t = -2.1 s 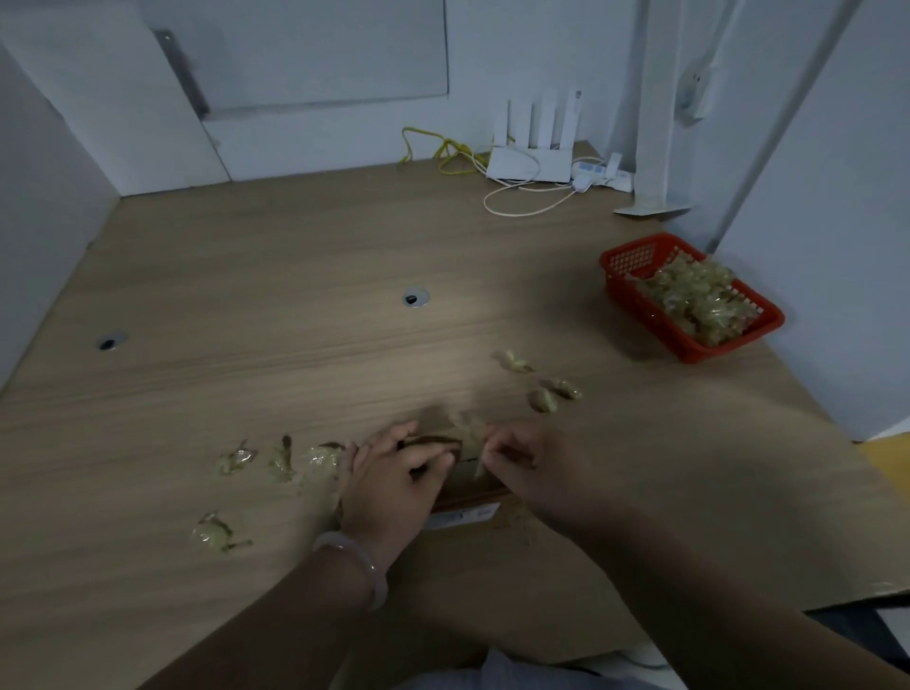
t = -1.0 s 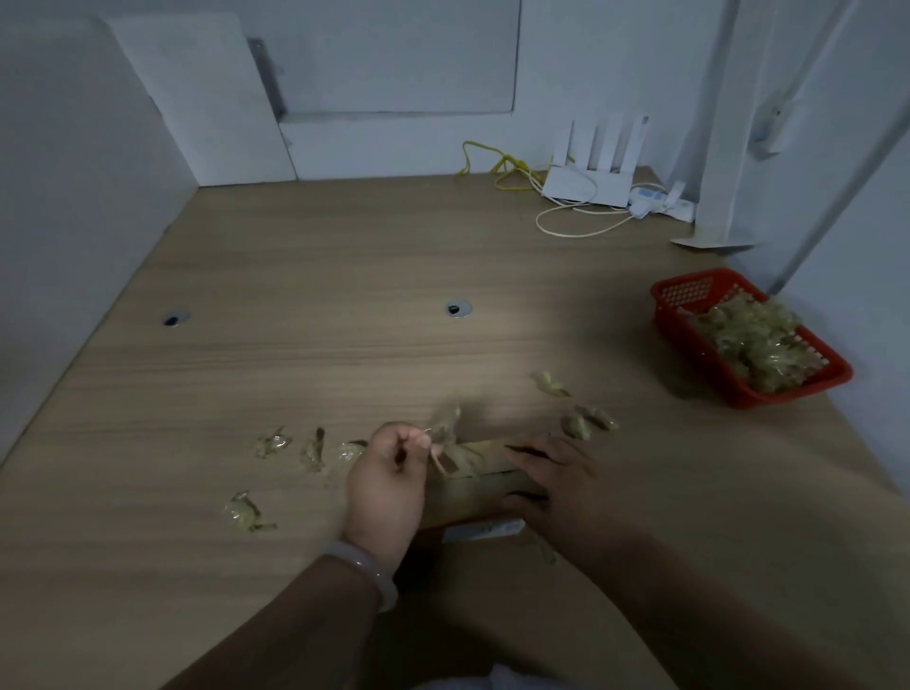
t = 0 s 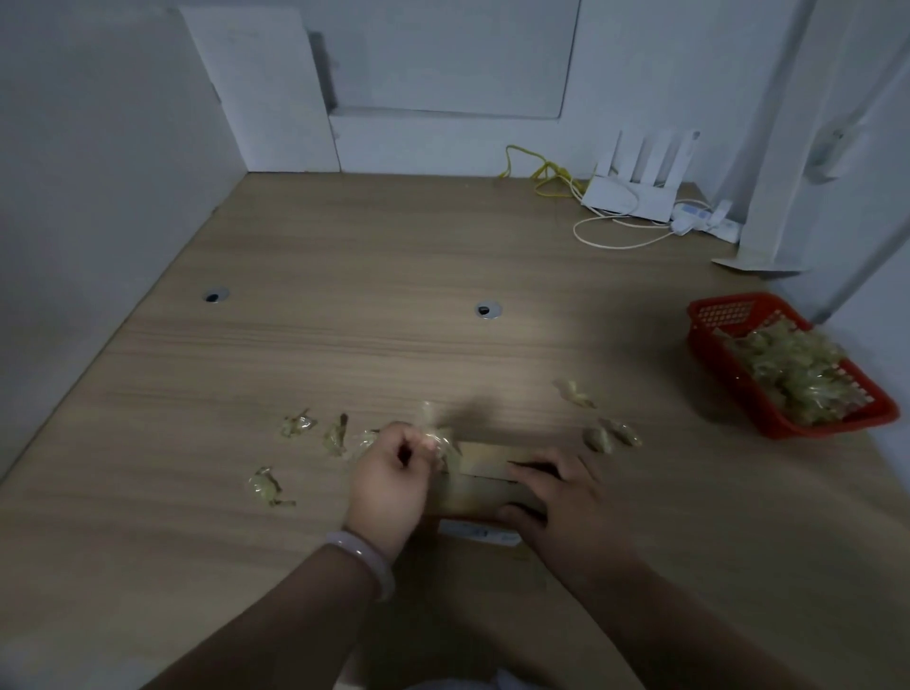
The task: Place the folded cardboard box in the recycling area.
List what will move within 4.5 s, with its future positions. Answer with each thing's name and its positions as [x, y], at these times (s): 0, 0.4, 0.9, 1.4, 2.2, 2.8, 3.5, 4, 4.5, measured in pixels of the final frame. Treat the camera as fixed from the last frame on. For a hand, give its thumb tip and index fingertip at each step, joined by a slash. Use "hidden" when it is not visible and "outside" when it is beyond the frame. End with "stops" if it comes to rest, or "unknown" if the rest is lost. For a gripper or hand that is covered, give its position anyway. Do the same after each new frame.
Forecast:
brown cardboard box with red print: [481, 491] [485, 496] [480, 492] [468, 487] [446, 477] [436, 473] stops
crumpled strip of clear tape: [439, 444] [473, 478] [457, 481] [428, 460] [405, 465] [371, 446] [379, 451] [374, 458] [364, 451]
left hand: [428, 440]/[425, 450] [461, 481]/[480, 472] [452, 463]/[455, 460] [433, 473]/[436, 458] [402, 460]/[403, 440] [369, 459]/[367, 442] [372, 453]/[367, 451] [361, 462]/[349, 459] [349, 446]/[344, 436]
right hand: [501, 513]/[508, 468] [501, 515]/[510, 472] [497, 503]/[496, 443] [497, 511]/[501, 461] [491, 510]/[475, 450] [492, 517]/[478, 459] [492, 509]/[476, 448] stops

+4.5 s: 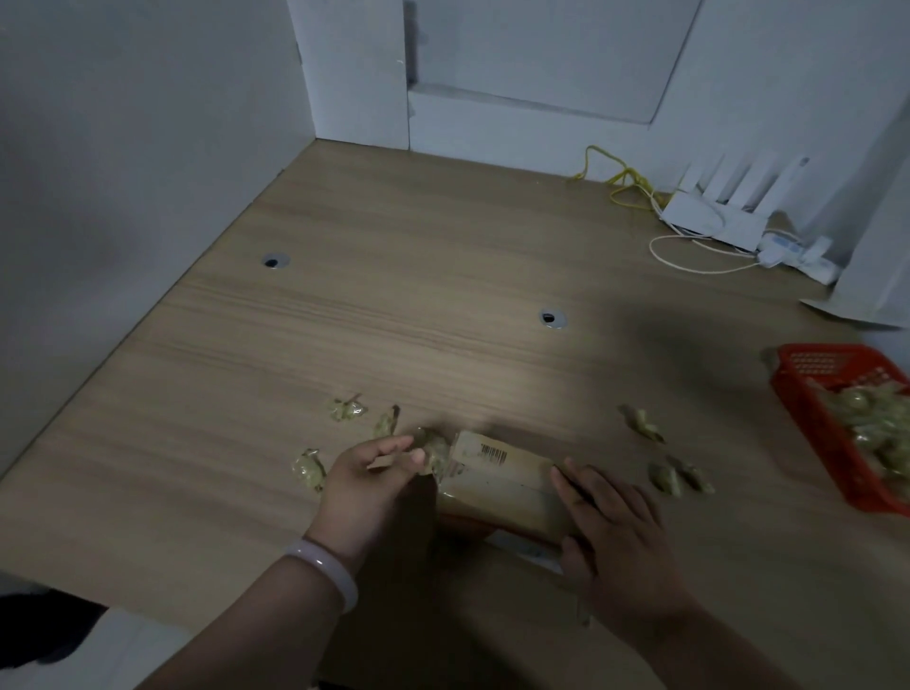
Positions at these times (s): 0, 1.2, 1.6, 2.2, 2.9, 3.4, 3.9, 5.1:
brown cardboard box with red print: [508, 495] [497, 496] [491, 500] [493, 501] [489, 502] [494, 508] [491, 505] [510, 516]
crumpled strip of clear tape: [434, 458] [420, 454] [421, 453] [452, 453] [422, 463] [423, 481] [420, 470] [367, 424]
left hand: [418, 451]/[414, 438] [410, 467]/[414, 469] [402, 456]/[405, 458] [449, 453]/[439, 449] [410, 462]/[423, 456] [422, 481]/[423, 484] [409, 477]/[415, 467] [346, 432]/[349, 420]
right hand: [564, 544]/[554, 476] [546, 551]/[544, 487] [544, 559]/[541, 491] [543, 557]/[540, 490] [545, 554]/[539, 488] [547, 555]/[539, 489] [545, 553]/[539, 488] [578, 554]/[591, 498]

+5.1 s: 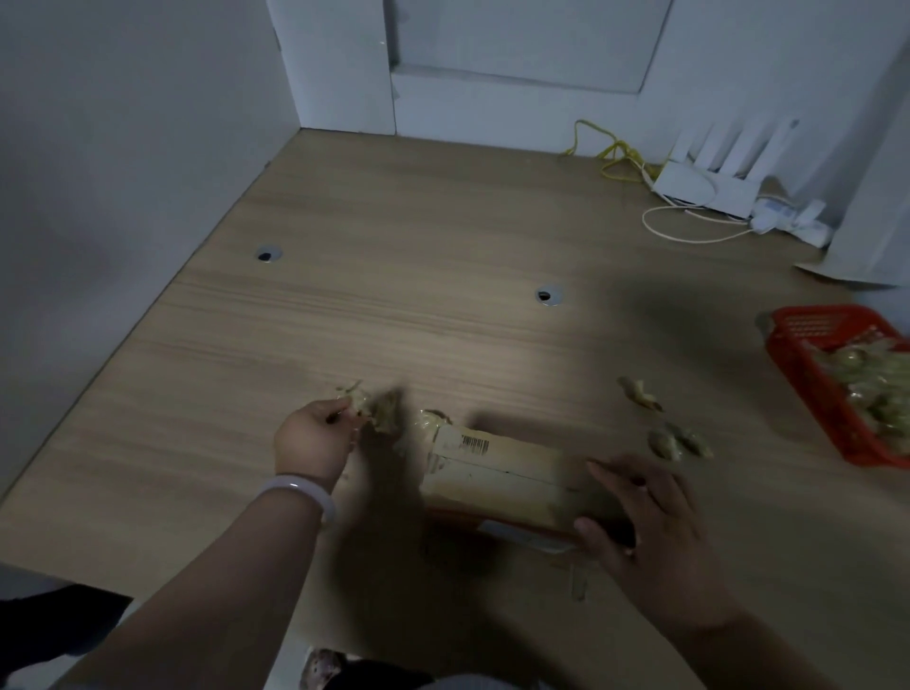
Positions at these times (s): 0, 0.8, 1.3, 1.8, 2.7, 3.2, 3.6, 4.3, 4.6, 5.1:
brown cardboard box with red print: [515, 487] [540, 485] [537, 480] [555, 483] [552, 461] [546, 464] [567, 470] [548, 533] stops
left hand: [351, 416]/[353, 405] [433, 467]/[456, 483] [486, 483]/[442, 402] [493, 458]/[457, 427] [469, 424]/[459, 418] [467, 425]/[458, 418] [463, 497]/[497, 440] [525, 559]/[502, 508] [531, 558]/[526, 483] [522, 545]/[510, 498]
right hand: [583, 518]/[593, 465] [642, 493]/[623, 511] [592, 497]/[623, 451] [635, 471]/[661, 422] [657, 493]/[663, 437] [653, 503]/[660, 445] [690, 495]/[679, 490] [621, 604]/[640, 524] [562, 544]/[584, 482] [592, 554]/[614, 513]

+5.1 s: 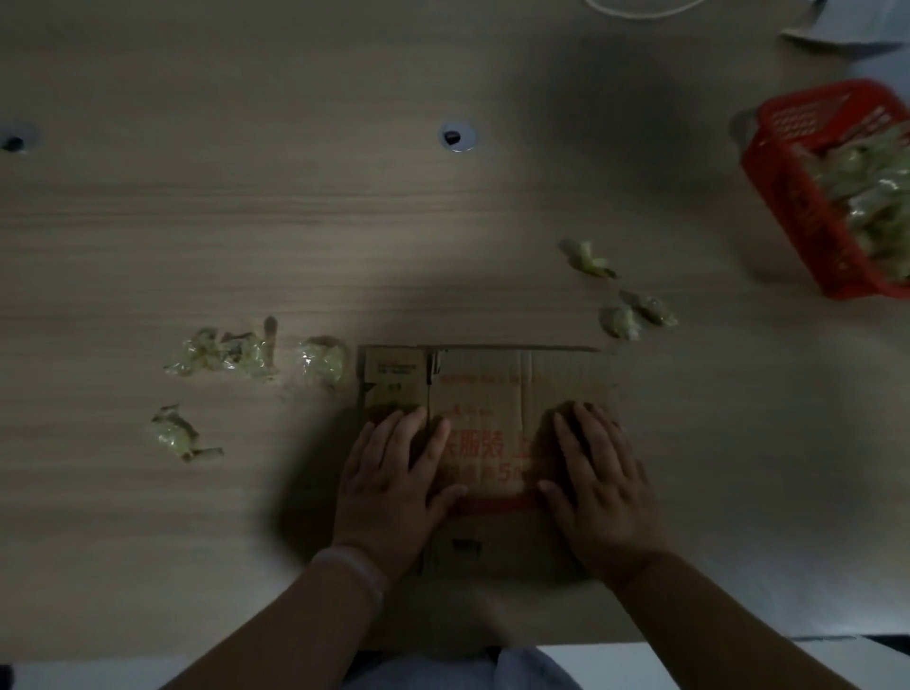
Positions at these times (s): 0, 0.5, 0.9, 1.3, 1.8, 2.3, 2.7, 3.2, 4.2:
brown cardboard box with red print: [486, 458] [488, 463] [490, 477] [580, 592] outside hidden outside outside outside
left hand: [456, 485]/[437, 428] [446, 504]/[440, 425] [394, 529]/[370, 502] [436, 597]/[405, 557] outside unknown
right hand: [540, 477]/[563, 419] [540, 507]/[572, 424] [594, 547]/[633, 519] outside outside unknown

